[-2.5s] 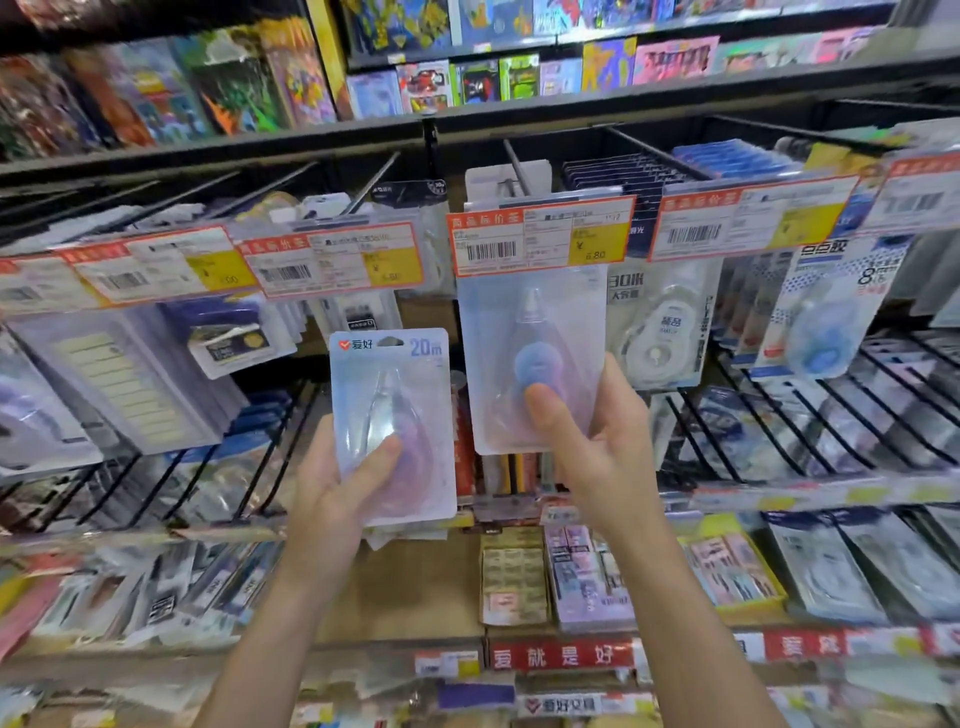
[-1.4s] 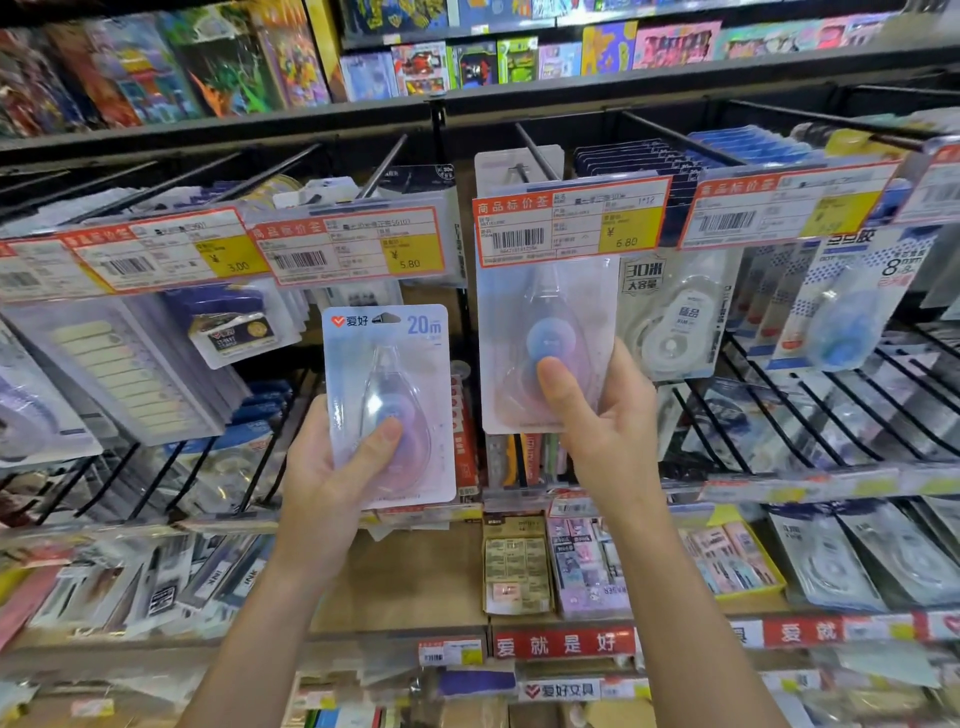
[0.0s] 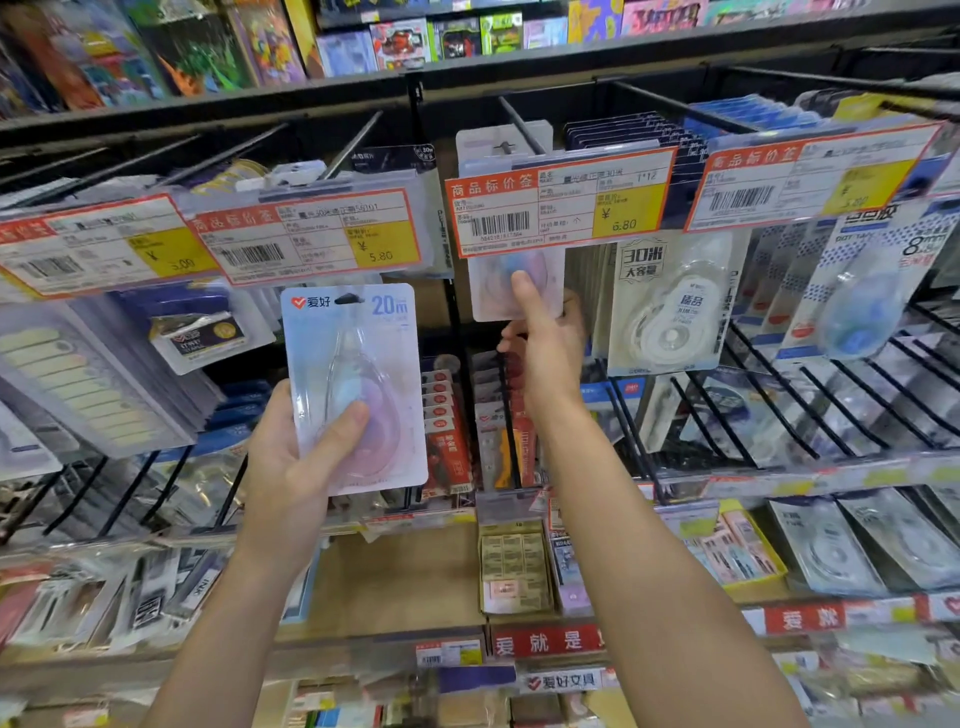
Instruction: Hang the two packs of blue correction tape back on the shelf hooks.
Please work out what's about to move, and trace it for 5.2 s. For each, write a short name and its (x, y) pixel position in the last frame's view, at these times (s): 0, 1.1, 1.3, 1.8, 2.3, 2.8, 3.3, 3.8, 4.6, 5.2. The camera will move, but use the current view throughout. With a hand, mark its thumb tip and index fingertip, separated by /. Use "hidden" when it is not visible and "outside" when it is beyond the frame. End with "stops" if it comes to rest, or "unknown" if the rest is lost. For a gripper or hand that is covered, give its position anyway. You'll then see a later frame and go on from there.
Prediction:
blue-pink correction tape pack: (514, 255) (496, 216) (500, 213) (506, 199) (506, 199) (506, 199) (506, 199) (506, 199) hidden hidden
blue-pink correction tape pack: (354, 387) (369, 385) (374, 389) (430, 395) (470, 371) (496, 369) (521, 326) (544, 335) (515, 275) (506, 250)
left hand: (357, 406)/(350, 371) (370, 403)/(360, 365) (373, 405)/(363, 370) (438, 415)/(426, 381) (480, 393)/(468, 353) (505, 396)/(488, 355) (535, 339)/(512, 299) (554, 344)/(536, 307) (528, 287)/(513, 291) (519, 256)/(510, 266)
right hand: (519, 280)/(521, 296) (504, 250)/(510, 269) (504, 248)/(503, 265) (516, 396)/(531, 397) (596, 429)/(633, 411) (601, 430)/(639, 442) stops

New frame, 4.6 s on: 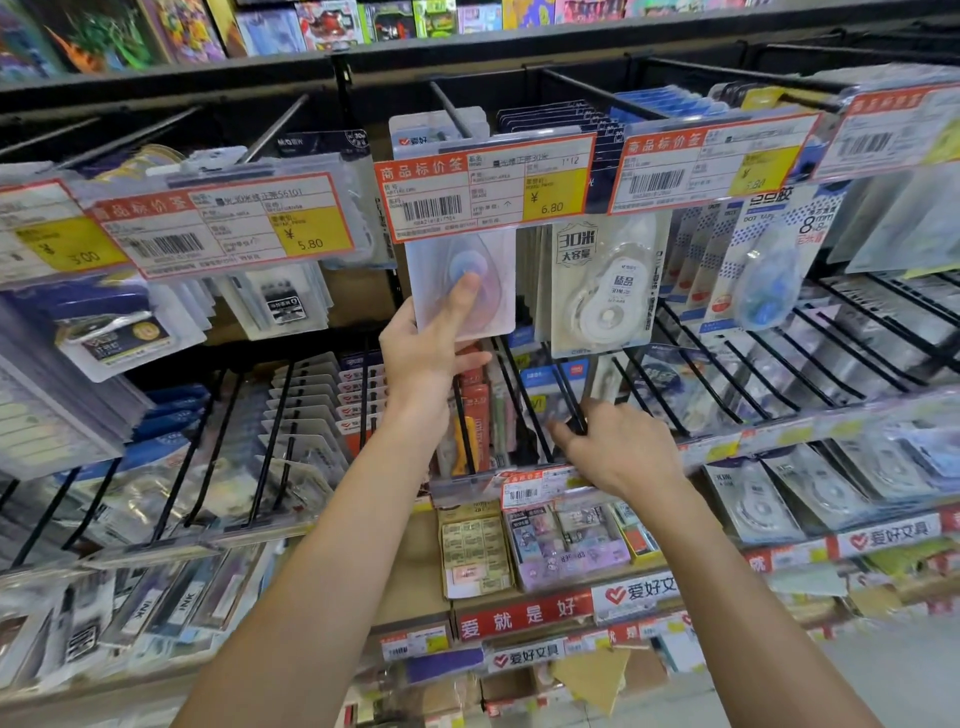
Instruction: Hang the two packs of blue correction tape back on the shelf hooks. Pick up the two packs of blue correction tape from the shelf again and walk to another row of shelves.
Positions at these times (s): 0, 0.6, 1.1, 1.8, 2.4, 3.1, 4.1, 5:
blue-pink correction tape pack: (461, 263) (450, 238) (446, 224) (452, 219) (452, 219) hidden hidden hidden
left hand: (470, 273)/(457, 278) (461, 243)/(454, 253) (464, 228)/(454, 245) (482, 415)/(462, 401) outside/(790, 684) outside outside outside
right hand: (548, 410)/(583, 417) (550, 408)/(582, 418) (551, 410)/(587, 427) (563, 418)/(596, 426) outside outside outside outside

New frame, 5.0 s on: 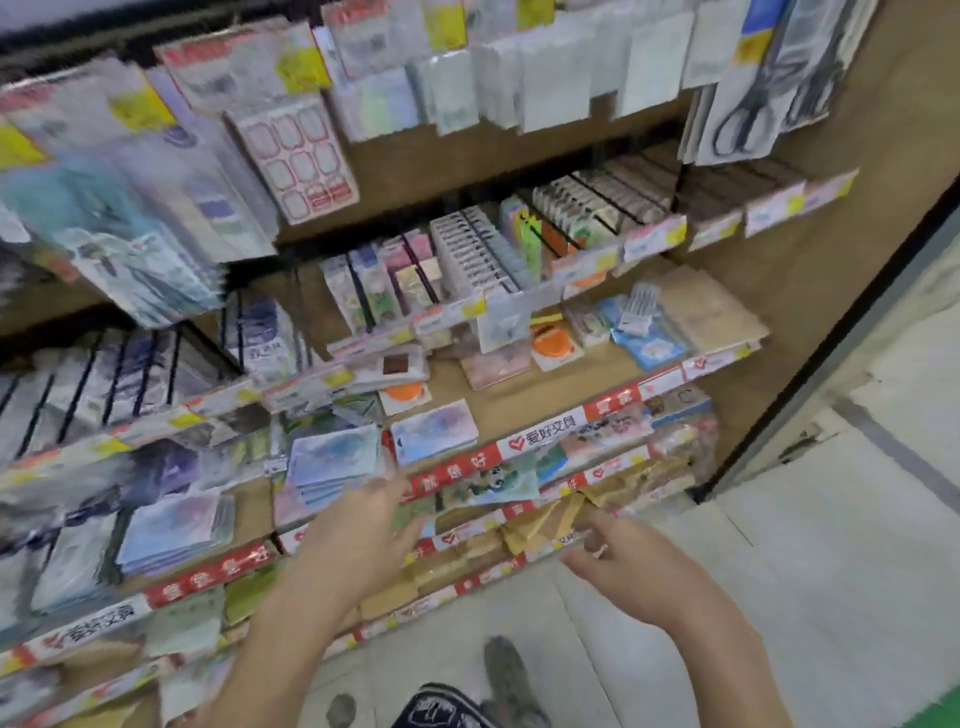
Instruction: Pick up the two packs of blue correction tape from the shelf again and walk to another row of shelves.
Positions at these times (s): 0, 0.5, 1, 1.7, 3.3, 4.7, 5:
blue-pink correction tape pack: (434, 431) (434, 431) (434, 431) (432, 435) (501, 390) stops
left hand: (430, 502)/(422, 472) (460, 421)/(451, 408) (328, 580)/(307, 584) (443, 575)/(410, 593) (453, 434)/(438, 445) (439, 437)/(431, 454) (437, 434)/(425, 446)
right hand: (558, 543)/(569, 521) (528, 446)/(538, 438) (460, 420)/(469, 414) (432, 437)/(442, 416) (507, 390)/(496, 383) (509, 384)/(508, 378) (503, 382)/(499, 378)

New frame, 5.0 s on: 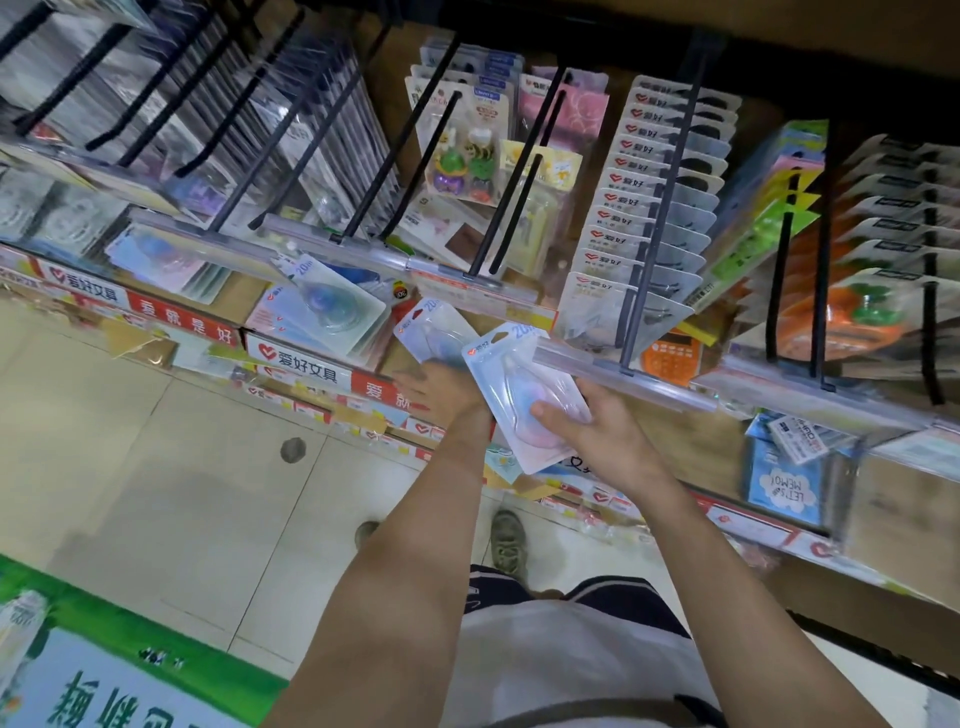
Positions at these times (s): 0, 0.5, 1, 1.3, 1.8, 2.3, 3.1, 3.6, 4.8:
blue-pink correction tape pack: (526, 396) (507, 394) (363, 419) (205, 446) outside outside outside outside outside
blue-green correction tape pack: (442, 342) (428, 356) (301, 434) (138, 504) outside outside outside outside outside
left hand: (439, 369)/(424, 366) (477, 378)/(436, 358) (330, 448)/(301, 434) (149, 518)/(138, 508) outside outside outside outside outside
right hand: (532, 401)/(534, 390) (520, 407)/(523, 396) (382, 423)/(379, 417) (226, 446)/(223, 427) outside outside outside outside outside

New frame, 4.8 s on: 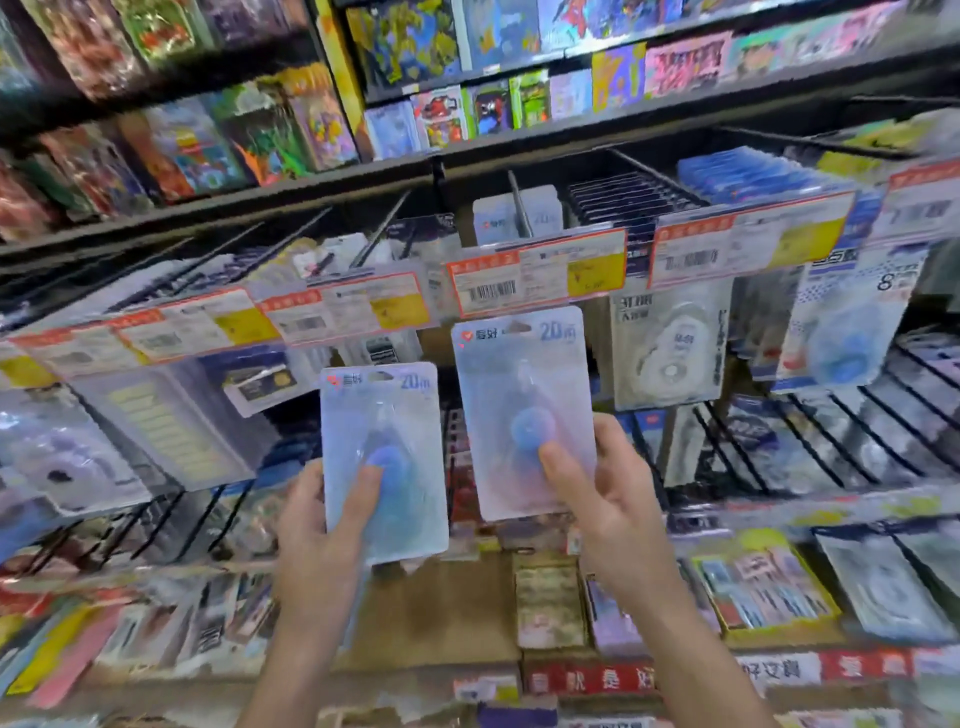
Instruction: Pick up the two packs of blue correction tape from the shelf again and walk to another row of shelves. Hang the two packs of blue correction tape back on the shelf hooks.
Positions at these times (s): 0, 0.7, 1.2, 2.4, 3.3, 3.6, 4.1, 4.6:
blue-pink correction tape pack: (526, 413) (451, 383) (475, 388) (503, 321) (508, 298) (511, 287) (496, 268) (496, 268)
blue-green correction tape pack: (384, 462) (345, 462) (377, 454) (403, 411) (412, 400) (417, 404) (461, 398) (515, 386)
left hand: (378, 453)/(379, 468) (342, 459)/(347, 466) (362, 458)/(373, 457) (389, 408)/(395, 404) (395, 398)/(399, 393) (402, 404)/(407, 397) (451, 400)/(450, 395) (497, 386)/(502, 375)
right hand: (546, 441)/(539, 434) (541, 418)/(542, 397) (555, 402)/(553, 386) (528, 325)/(532, 360) (527, 300)/(534, 316) (516, 327)/(538, 344) (519, 449)/(537, 441) (560, 463)/(598, 459)

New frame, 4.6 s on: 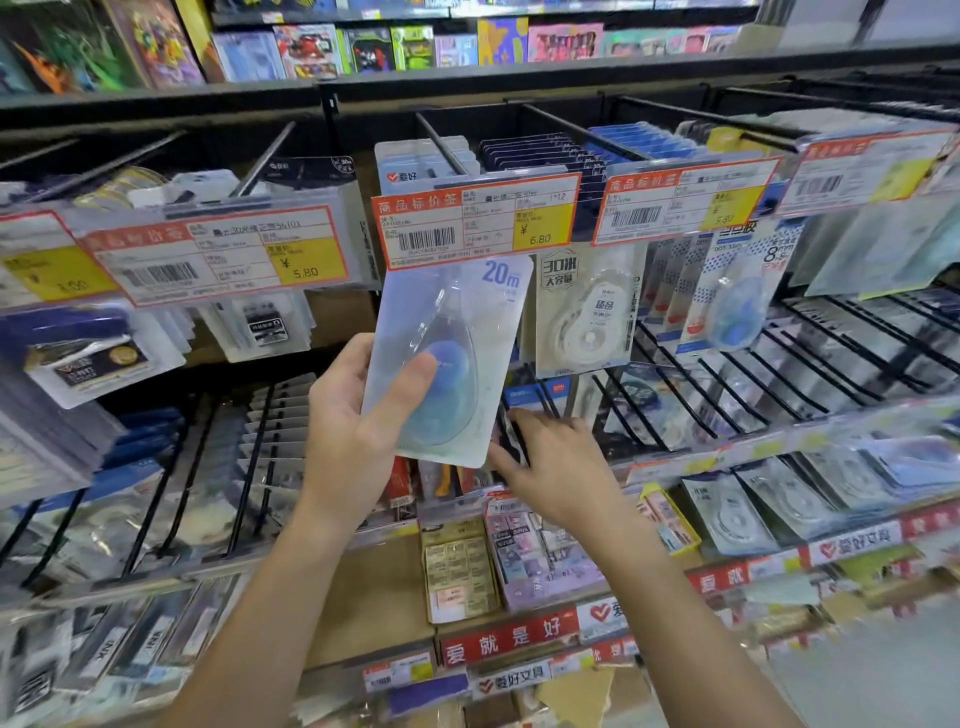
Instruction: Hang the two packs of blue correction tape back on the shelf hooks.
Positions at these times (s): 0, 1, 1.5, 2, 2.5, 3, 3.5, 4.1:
blue-green correction tape pack: (446, 354) (464, 331) (454, 318) (443, 291) (436, 263) stops
left hand: (427, 354)/(428, 343) (461, 316)/(447, 325) (448, 308)/(443, 331) (431, 297)/(430, 319) (428, 271)/(424, 282) (441, 265)/(417, 297) (432, 343)/(375, 327) (518, 645)/(485, 608)
right hand: (482, 436)/(514, 429) (490, 434)/(509, 431) (493, 432)/(513, 426) (493, 434)/(514, 428) (494, 434)/(513, 428) (492, 434)/(514, 428) (493, 459)/(531, 455) (580, 693)/(600, 643)

